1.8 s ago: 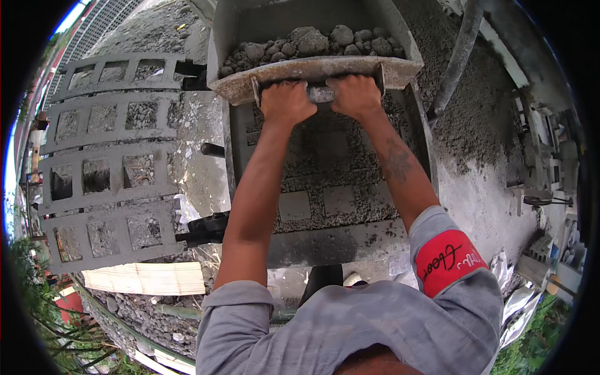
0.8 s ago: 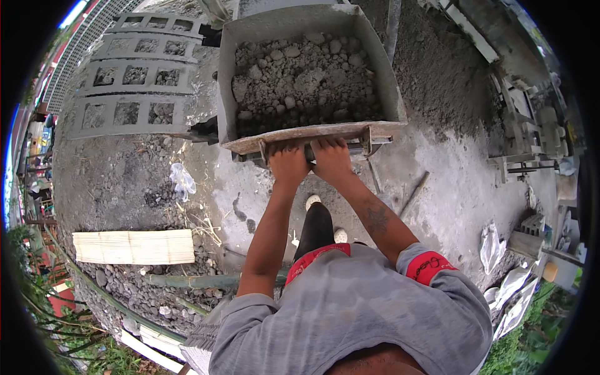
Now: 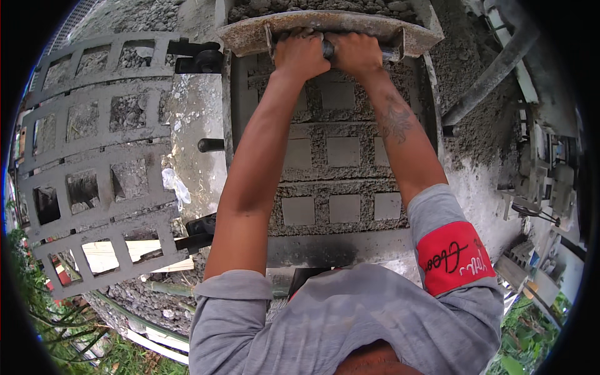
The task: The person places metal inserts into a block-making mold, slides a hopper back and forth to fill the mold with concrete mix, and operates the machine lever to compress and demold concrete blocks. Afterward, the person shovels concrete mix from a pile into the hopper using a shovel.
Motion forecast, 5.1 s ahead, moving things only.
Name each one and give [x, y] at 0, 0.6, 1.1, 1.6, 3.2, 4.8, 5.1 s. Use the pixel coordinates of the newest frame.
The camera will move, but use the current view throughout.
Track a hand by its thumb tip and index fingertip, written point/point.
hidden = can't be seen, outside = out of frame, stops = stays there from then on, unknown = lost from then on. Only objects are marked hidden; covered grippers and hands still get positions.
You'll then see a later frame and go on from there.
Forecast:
metal sliding hopper box: [328, 13] outside stops
hinged metal mold press grid: [101, 155] [99, 153] [304, 74] [342, 102] [327, 107] [95, 137] [95, 137]
left hand: [318, 64]/[315, 46] [78, 302]/[75, 269] [361, 285]/[340, 246] [422, 125]/[410, 93] [409, 129]/[396, 100] unknown
right hand: [339, 53]/[330, 37] [209, 136]/[181, 109] [516, 283]/[526, 279] [499, 299]/[506, 293] unknown

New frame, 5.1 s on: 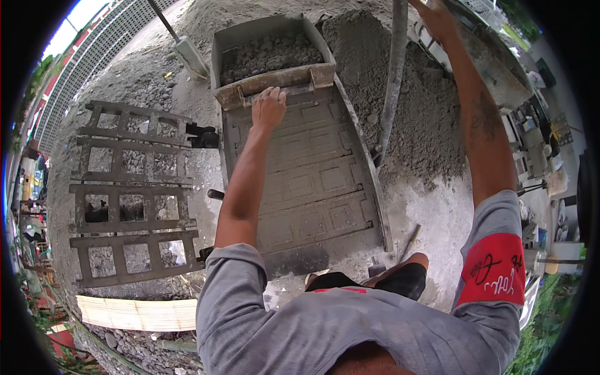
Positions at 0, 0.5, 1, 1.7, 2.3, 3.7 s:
long metal machine lever: [396, 66] [406, 52] [410, 54] [449, 185] [487, 245] [385, 315]
batch of fresh hollow concrete blocks: [305, 173] [305, 173] [305, 173] [302, 205] [316, 203] [246, 112]
left hand: [282, 92]/[277, 87] [292, 77]/[286, 84] [330, 130]/[322, 121] [336, 357]/[334, 355] [293, 339]/[292, 336] [406, 353]/[403, 350]
right hand: outside outside outside [541, 58]/[531, 55] unknown

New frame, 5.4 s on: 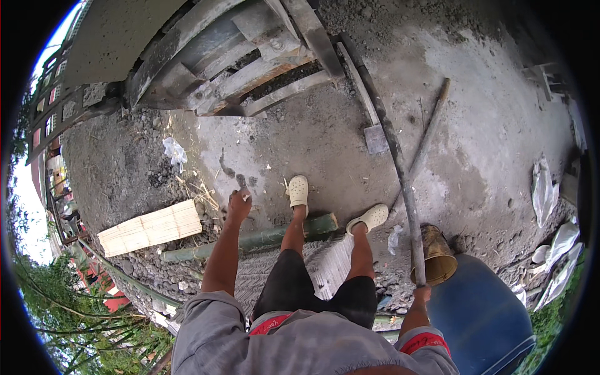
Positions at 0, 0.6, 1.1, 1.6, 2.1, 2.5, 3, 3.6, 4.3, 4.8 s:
long metal machine lever: [401, 169] [383, 171] [394, 209] [389, 211] [385, 222] [382, 208] [382, 203] [384, 195] [391, 168] [391, 168]
batch of fresh hollow concrete blocks: [112, 37] outside outside hidden hidden hidden hidden outside stops
dirty yellow bucket: [433, 257] [433, 257] [433, 257] [433, 257] [431, 266] [455, 246] [473, 242] stops
left hand: [249, 198]/[247, 193] [238, 216]/[235, 212] [239, 212]/[241, 208] [405, 219]/[400, 214] [434, 253]/[430, 246] [453, 231]/[452, 224] [453, 184]/[454, 168] [347, 154]/[344, 142] [303, 161]/[301, 142] [330, 178]/[325, 164]
right hand: [418, 291]/[424, 286] [398, 272]/[406, 271] [400, 249]/[406, 245] [399, 235]/[402, 231] [397, 220]/[402, 217] [396, 223]/[398, 222] [398, 224]/[398, 222] [396, 225]/[397, 219] [394, 239]/[406, 231] [398, 282]/[399, 283]

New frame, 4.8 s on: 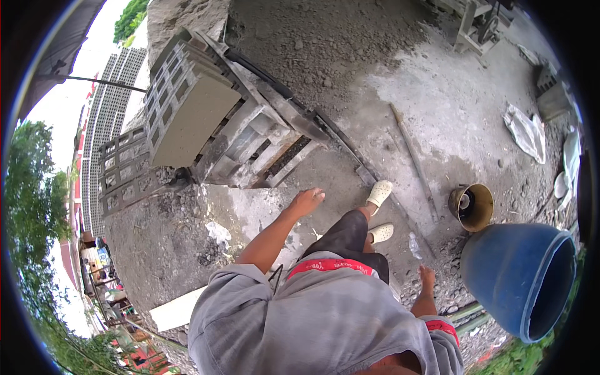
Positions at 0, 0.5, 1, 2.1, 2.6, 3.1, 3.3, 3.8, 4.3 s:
left hand: [322, 195]/[318, 191] [256, 210]/[256, 211] [242, 227]/[243, 228] [187, 274]/[189, 274] [190, 272]/[192, 272] [166, 229]/[169, 230] [152, 197]/[154, 197] [147, 138]/[149, 137] [154, 93]/[156, 91]
right hand: [420, 263]/[423, 265] [392, 202]/[394, 204] [362, 177]/[364, 179] [196, 228]/[199, 224] [170, 201]/[176, 199] [181, 164]/[185, 163] [179, 157]/[183, 157] [143, 98]/[146, 96] [170, 64]/[173, 58]

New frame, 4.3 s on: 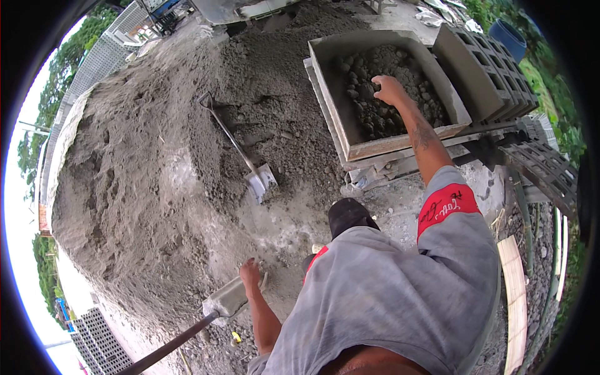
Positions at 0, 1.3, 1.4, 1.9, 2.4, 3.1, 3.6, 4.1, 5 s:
gray concrete lump: hidden hidden [359, 83] [384, 86] [520, 329] hidden hidden hidden hidden
gray concrete lump: hidden hidden hidden hidden [335, 79] [335, 79] [339, 78] [349, 159] hidden
left hand: [256, 263]/[254, 259] [345, 92]/[358, 68] [346, 92]/[360, 69] [346, 90]/[360, 73] [382, 92]/[398, 90] [361, 71]/[369, 65] [346, 87]/[345, 78] [360, 184]/[378, 164] [211, 131]/[211, 125]
right hand: [375, 90]/[371, 79] [358, 91]/[366, 82] [357, 92]/[367, 84] [377, 97]/[387, 76] [504, 328]/[516, 328] [333, 305]/[338, 307] [385, 269]/[395, 272] [389, 226]/[393, 222] [366, 75]/[385, 77]

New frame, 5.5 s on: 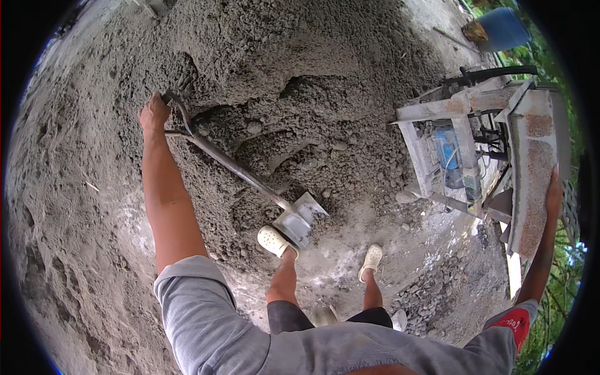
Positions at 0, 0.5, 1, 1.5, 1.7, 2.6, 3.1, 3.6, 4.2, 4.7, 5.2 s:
metal shovel with D-handle: [244, 174] [302, 276] [359, 322] [328, 327] [321, 321] [320, 266] outside hidden [376, 311] [357, 259] [357, 268]
left hand: [165, 106]/[162, 95] [217, 292]/[200, 273] [402, 359]/[395, 358] outside outside [364, 368]/[358, 369] outside unknown
right hand: [553, 172]/[555, 168] [544, 153]/[541, 142] [535, 196]/[532, 181] [295, 299]/[304, 302] [306, 326]/[315, 326] [299, 263]/[304, 263] [488, 367]/[478, 363] unknown

